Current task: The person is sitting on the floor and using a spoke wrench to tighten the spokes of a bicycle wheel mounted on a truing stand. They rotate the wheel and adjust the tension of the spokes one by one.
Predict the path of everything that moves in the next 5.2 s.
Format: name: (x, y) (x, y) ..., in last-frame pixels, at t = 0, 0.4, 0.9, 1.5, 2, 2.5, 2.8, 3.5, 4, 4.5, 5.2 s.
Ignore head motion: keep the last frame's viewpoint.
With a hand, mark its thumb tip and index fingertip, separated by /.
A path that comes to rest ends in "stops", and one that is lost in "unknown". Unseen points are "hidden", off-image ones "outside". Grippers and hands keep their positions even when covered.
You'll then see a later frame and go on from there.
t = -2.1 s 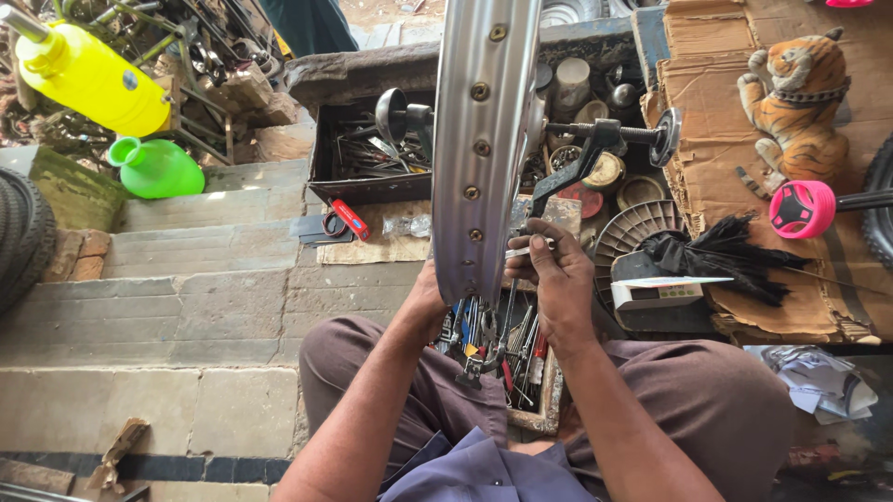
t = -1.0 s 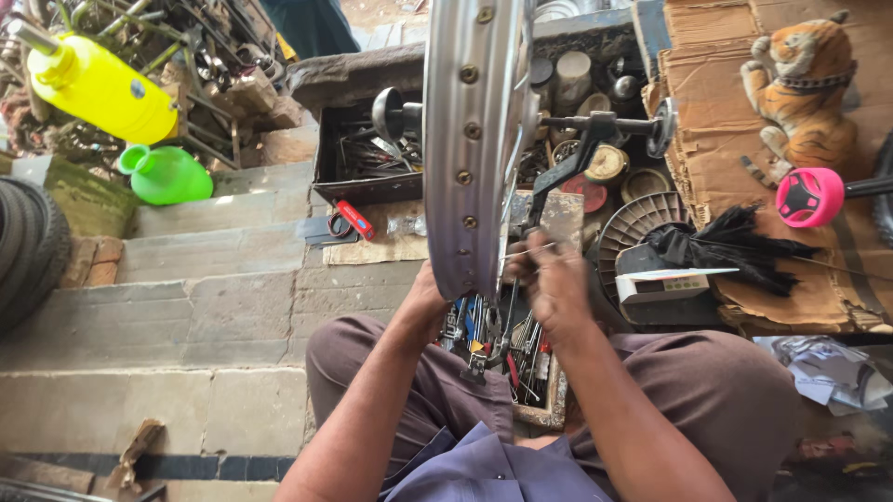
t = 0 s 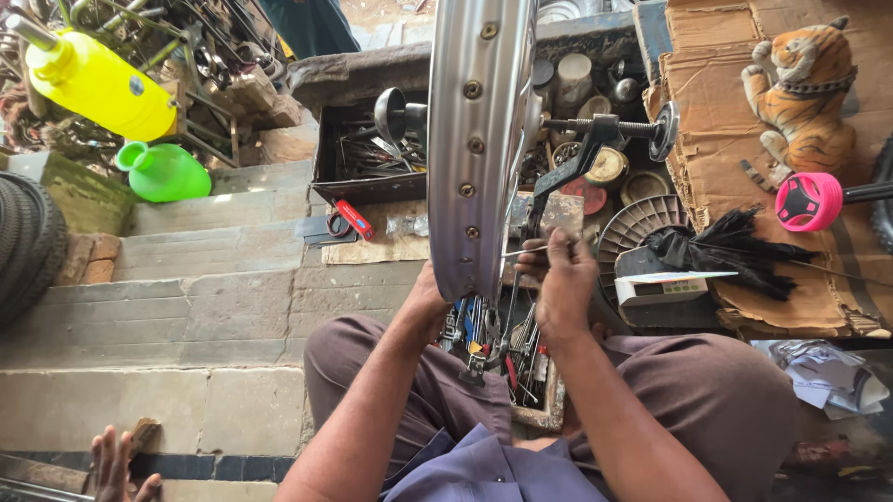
silver spoked wheel: (480, 146) (485, 143) (496, 143) (511, 135) (513, 137) (508, 140) (501, 144) (498, 145) (494, 144) (498, 147) (473, 141)
small metal spoke wrench: (527, 251) (518, 260) (537, 249) (528, 263) (527, 264) (526, 264) (526, 263) (528, 260) (529, 259) (522, 261) (512, 266)
left hand: (479, 268)/(480, 262) (482, 266)/(484, 261) (484, 268)/(490, 270) (489, 265)/(495, 270) (491, 262)/(498, 268) (492, 264)/(495, 266) (489, 265)/(492, 265) (493, 268)/(505, 271) (489, 259)/(492, 255) (488, 264)/(495, 264) (472, 299)/(476, 275)
right hand: (552, 230)/(538, 228) (509, 250)/(502, 255) (558, 230)/(543, 230) (515, 261)/(518, 255) (540, 234)/(527, 231) (520, 257)/(514, 254) (515, 268)/(506, 259) (516, 231)/(510, 232) (522, 248)/(517, 248) (525, 228)/(515, 232) (496, 264)/(494, 261)

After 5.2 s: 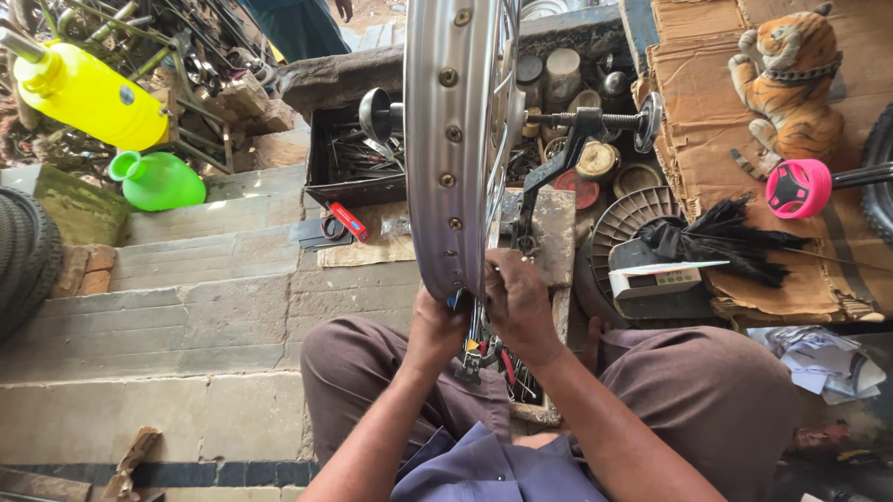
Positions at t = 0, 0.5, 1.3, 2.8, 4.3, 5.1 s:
silver spoked wheel: (462, 139) (459, 147) (385, 145) (382, 161) (399, 188) (382, 168)
small metal spoke wrench: (505, 262) (498, 256) (474, 264) (480, 259) (476, 266) (491, 257)
left hand: (466, 297)/(469, 273) (461, 292)/(461, 285) (427, 297)/(433, 279) (427, 294)/(437, 279) (425, 302)/(439, 294) (423, 301)/(429, 286)
right hand: (489, 261)/(487, 259) (509, 223)/(491, 222) (480, 254)/(474, 252) (484, 254)/(480, 248) (493, 240)/(489, 234) (479, 246)/(485, 242)

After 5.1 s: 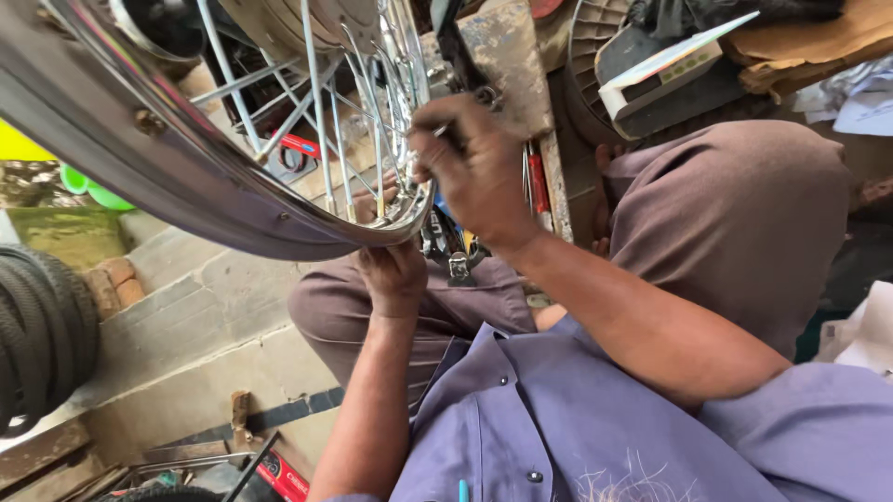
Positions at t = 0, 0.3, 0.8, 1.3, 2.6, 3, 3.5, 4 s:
silver spoked wheel: (258, 77) (263, 89) (262, 86) (271, 85) (253, 84) (252, 85) (255, 96) (258, 86)
small metal spoke wrench: (428, 141) (421, 148) (405, 164) (412, 157) (396, 122) (438, 138) (422, 153) (427, 156)
left hand: (385, 216)/(391, 193) (393, 215)/(386, 180) (411, 208)/(368, 188) (395, 212)/(377, 174) (376, 215)/(379, 176) (373, 219)/(380, 177) (363, 222)/(376, 184) (372, 228)/(377, 185)
right hand: (407, 133)/(414, 124) (409, 150)/(417, 139) (396, 173)/(394, 159) (404, 155)/(407, 149) (389, 134)/(382, 103) (430, 112)/(418, 107) (422, 126)/(414, 132) (435, 118)/(432, 122)

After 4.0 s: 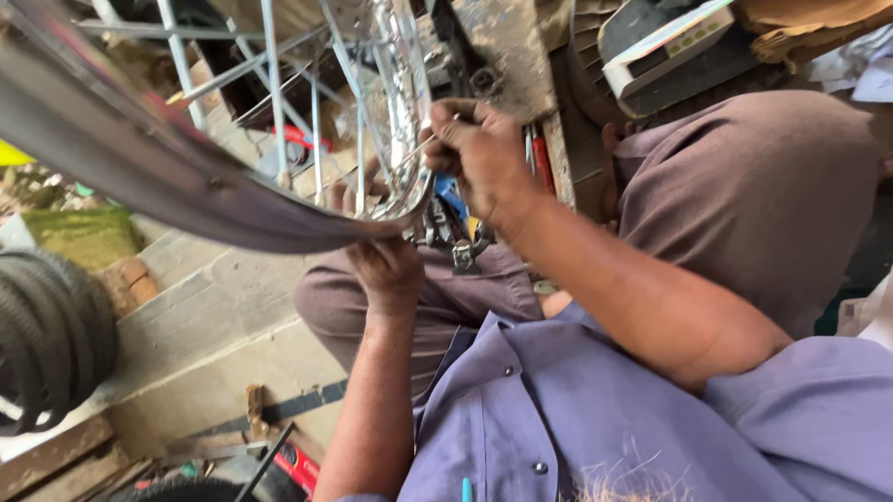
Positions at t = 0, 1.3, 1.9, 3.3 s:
silver spoked wheel: (251, 77) (280, 32) outside outside
small metal spoke wrench: (427, 142) (470, 96) (478, 91) (432, 149)
left hand: (373, 218)/(377, 174) (417, 151)/(416, 139) (421, 138)/(416, 125) (404, 152)/(393, 130)
right hand: (434, 103)/(432, 107) (494, 66)/(488, 57) (495, 57)/(493, 55) (427, 137)/(425, 132)

